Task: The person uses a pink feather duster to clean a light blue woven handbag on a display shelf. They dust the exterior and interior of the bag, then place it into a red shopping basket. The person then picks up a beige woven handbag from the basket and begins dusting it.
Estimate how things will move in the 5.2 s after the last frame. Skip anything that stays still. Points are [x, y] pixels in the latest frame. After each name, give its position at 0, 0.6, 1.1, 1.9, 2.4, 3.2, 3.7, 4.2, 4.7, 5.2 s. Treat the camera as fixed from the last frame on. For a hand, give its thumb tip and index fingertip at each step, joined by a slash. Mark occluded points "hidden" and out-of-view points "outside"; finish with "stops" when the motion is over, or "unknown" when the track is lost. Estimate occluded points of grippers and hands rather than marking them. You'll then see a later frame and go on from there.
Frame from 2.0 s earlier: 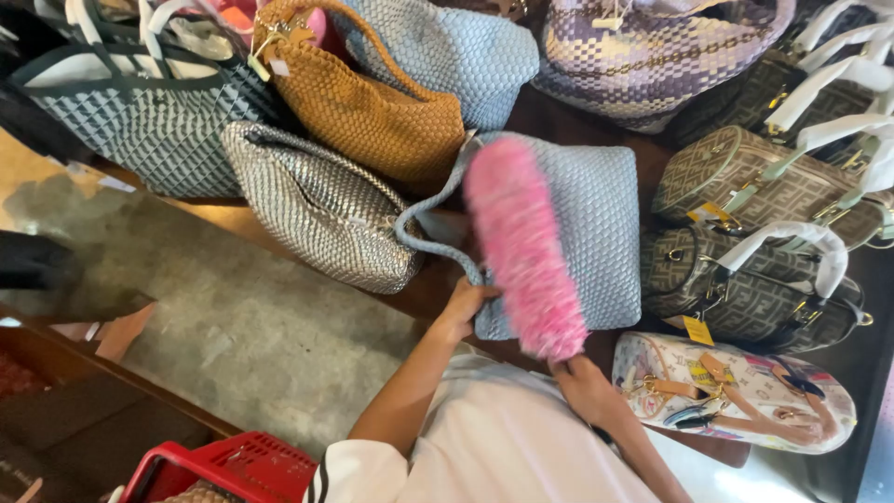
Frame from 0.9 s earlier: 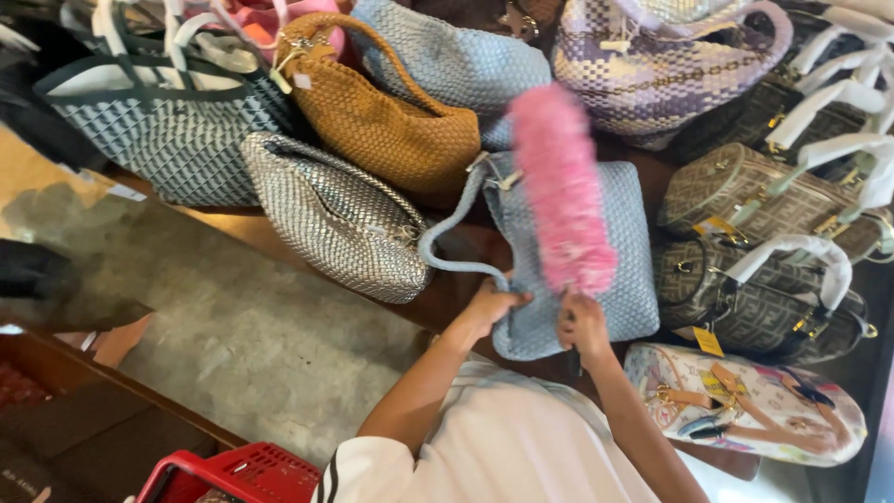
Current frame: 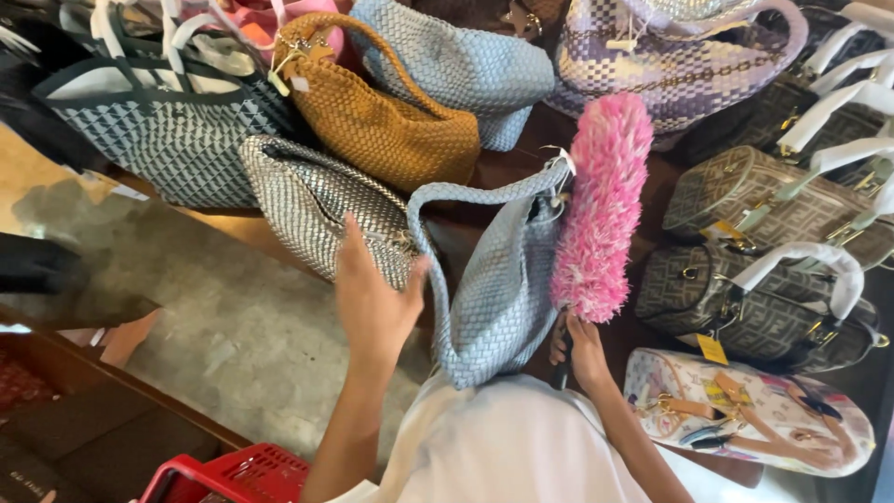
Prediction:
pink feather duster: [601, 224] [553, 206] [592, 192] [526, 211] [532, 208] [537, 211] [527, 217] [558, 194] [593, 181] [578, 229]
light blue woven handbag: [503, 286] [487, 300] [505, 271] [539, 255] [536, 262] [515, 251] [531, 253] [514, 244] [524, 238] [509, 251]
left hand: [429, 251]/[346, 214] [505, 236]/[505, 223] [498, 225]/[503, 227] [484, 271]/[492, 235] [495, 281]/[505, 233] [479, 273]/[479, 240] [478, 270]/[484, 249] [478, 299]/[467, 273] [527, 330]/[471, 269] [502, 330]/[464, 276]
right hand: [569, 310]/[558, 326] [534, 326]/[539, 345] [555, 314]/[555, 325] [503, 314]/[498, 339] [514, 306]/[521, 326] [517, 310]/[526, 306] [504, 317]/[497, 332] [530, 292]/[527, 298] [566, 271]/[563, 281] [575, 323]/[564, 333]

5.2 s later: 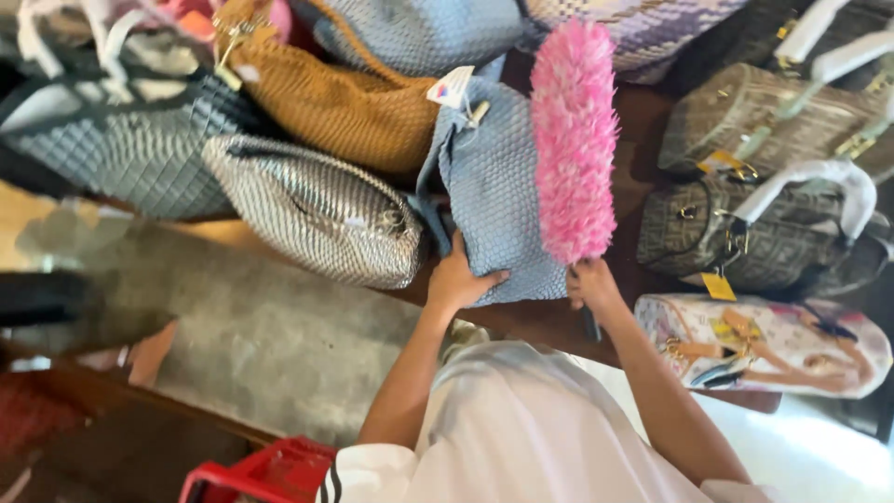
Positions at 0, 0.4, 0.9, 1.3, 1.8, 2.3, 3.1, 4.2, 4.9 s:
pink feather duster: [574, 161] [588, 217] [587, 181] [611, 151] [618, 190] [577, 203] [560, 158] [547, 206] [565, 154]
light blue woven handbag: [503, 193] [500, 192] [511, 187] [533, 177] [553, 168] [525, 175] [545, 181] [532, 180] [514, 188]
left hand: [508, 274]/[461, 227] [503, 270]/[470, 226] [515, 265]/[470, 222] [525, 265]/[483, 225] [548, 264]/[515, 219] [542, 267]/[511, 220] [542, 273]/[534, 264] [519, 276]/[498, 237] [516, 290]/[506, 242]
right hand: [584, 259]/[574, 271] [580, 316]/[569, 324] [595, 266]/[583, 281] [593, 227]/[590, 237] [600, 272]/[598, 283] [572, 312]/[577, 324] [562, 266]/[562, 283] [580, 317]/[581, 324] [574, 260]/[569, 265]

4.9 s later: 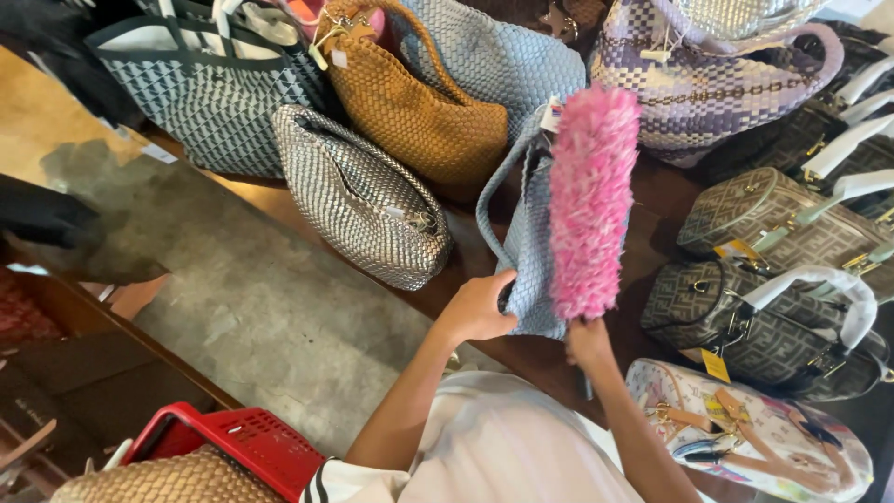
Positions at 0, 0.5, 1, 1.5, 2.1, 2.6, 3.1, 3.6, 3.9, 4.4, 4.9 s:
pink feather duster: [590, 221] [530, 230] [529, 244] [555, 210] [533, 213] [515, 183] [572, 206] [618, 244] [593, 292] [617, 240] [579, 248]
light blue woven handbag: [539, 231] [578, 224] [568, 229] [547, 248] [563, 246] [559, 233] [551, 242] [563, 233] [557, 235] [563, 230] [570, 226]
left hand: [516, 322]/[518, 277] [551, 293]/[522, 245] [518, 275]/[506, 227] [515, 285]/[523, 245] [529, 273]/[524, 246] [514, 255]/[514, 245] [515, 256]/[514, 246] [552, 282]/[527, 232] [544, 280]/[518, 229] [567, 289]/[538, 250] [542, 334]/[548, 286]
right hand: [574, 319]/[567, 322] [539, 338]/[539, 337] [565, 341]/[565, 351] [574, 315]/[576, 322] [607, 275]/[619, 279] [567, 287]/[578, 293] [566, 317]/[565, 318] [574, 295]/[570, 308] [568, 358]/[562, 364] [574, 310]/[573, 323] [585, 347]/[569, 360]

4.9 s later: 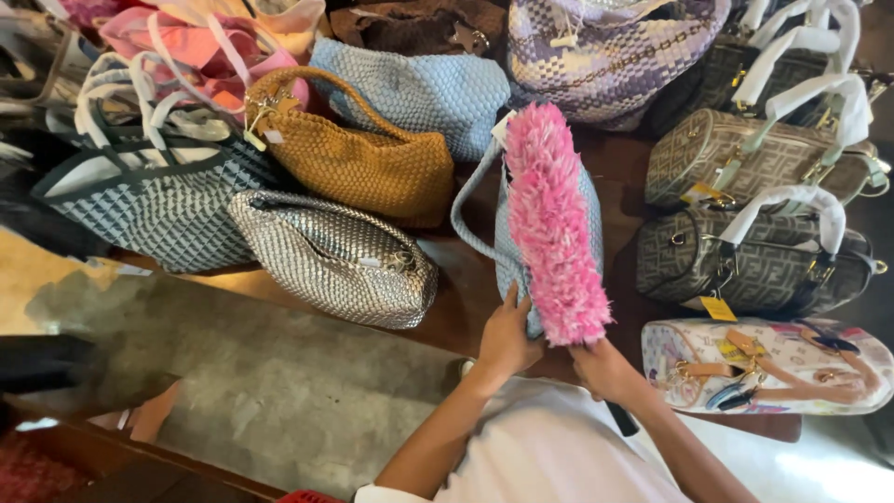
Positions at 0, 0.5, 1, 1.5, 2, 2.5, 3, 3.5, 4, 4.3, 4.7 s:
pink feather duster: [556, 240] [552, 180] [608, 156] [569, 201] [605, 201] [585, 159] [624, 188] [603, 174] [592, 216] [586, 145] [594, 225]
light blue woven handbag: [538, 231] [530, 232] [561, 279] [532, 241] [539, 214] [529, 214] [537, 202] [537, 207] [512, 196] [533, 211] [520, 198]
left hand: [546, 340]/[537, 292] [531, 263]/[523, 223] [590, 195]/[572, 169] [546, 201]/[529, 162] [567, 254]/[533, 191] [574, 261]/[540, 186] [550, 243]/[513, 179] [560, 256]/[518, 184] [523, 232]/[484, 173] [548, 262]/[520, 187] [532, 247]/[503, 177]
right hand: [593, 331]/[583, 349] [582, 296]/[575, 310] [599, 316]/[606, 314] [623, 346]/[607, 346] [627, 300]/[619, 308] [617, 289]/[605, 315] [628, 288]/[625, 306] [614, 276]/[611, 296] [609, 323]/[622, 348] [588, 244]/[587, 268] [613, 333]/[617, 359]

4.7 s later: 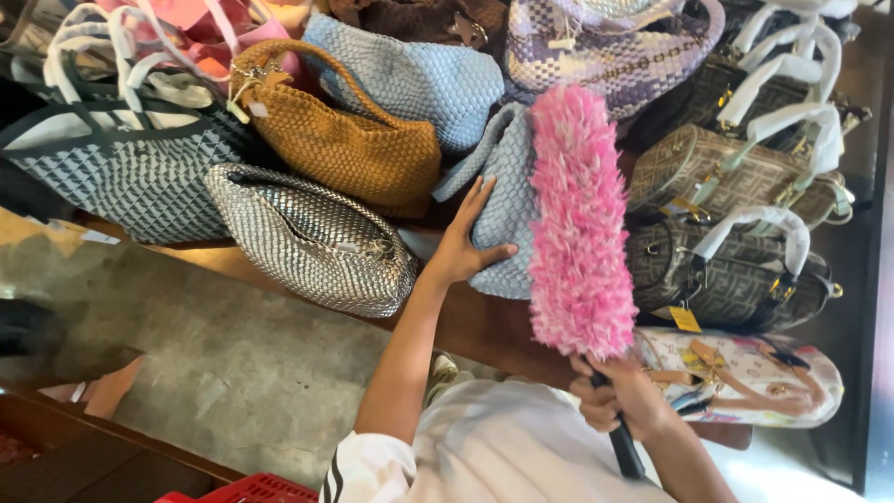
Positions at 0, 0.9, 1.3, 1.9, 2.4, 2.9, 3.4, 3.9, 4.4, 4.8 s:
pink feather duster: [580, 238] [614, 231] [604, 209] [620, 211] [552, 209] [606, 204] [513, 311] [504, 279] [517, 216] [512, 199]
light blue woven handbag: [510, 203] [550, 221] [560, 228] [566, 224] [566, 216] [545, 241] [545, 243] [548, 246] [539, 246] [538, 246]
left hand: [517, 254]/[494, 180] [570, 237]/[540, 181] [553, 231]/[537, 193] [557, 236]/[551, 210] [484, 230]/[470, 230] [465, 242]/[460, 249] [462, 276]/[444, 268] [462, 282]/[445, 271] stops
right hand: [588, 346]/[589, 372] [610, 366]/[607, 365] [688, 301]/[698, 309] [728, 277]/[745, 275] [657, 280]/[676, 286] [662, 287]/[677, 295] [595, 370]/[608, 376] [574, 349]/[589, 354] [545, 323]/[548, 334] [535, 321]/[541, 330]

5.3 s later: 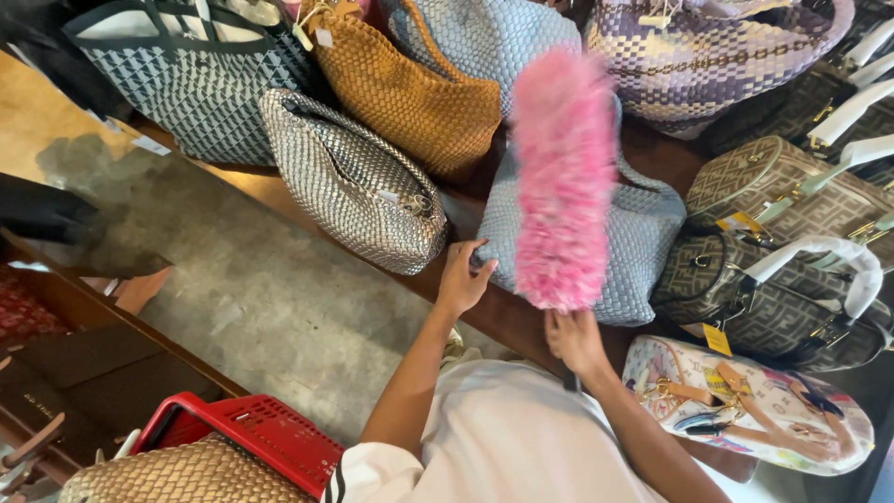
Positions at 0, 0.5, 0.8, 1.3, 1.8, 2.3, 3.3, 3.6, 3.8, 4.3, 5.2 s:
pink feather duster: [563, 196] [597, 211] [583, 245] [644, 190] [691, 188] [713, 198] [655, 267] [538, 241] [559, 233] [702, 227] [647, 225]
light blue woven handbag: [584, 235] [580, 231] [581, 232] [576, 231] [567, 234] [567, 238] [567, 247] [578, 242] [576, 244] [563, 245] [562, 241]
right hand: [579, 304]/[564, 312] [580, 286]/[571, 306] [573, 286]/[566, 308] [590, 282]/[576, 302] [596, 295]/[593, 305] [619, 299]/[616, 322] [687, 354]/[701, 362] [592, 315]/[602, 320] [629, 300]/[635, 302] [788, 271]/[800, 273] [688, 269]/[707, 281]

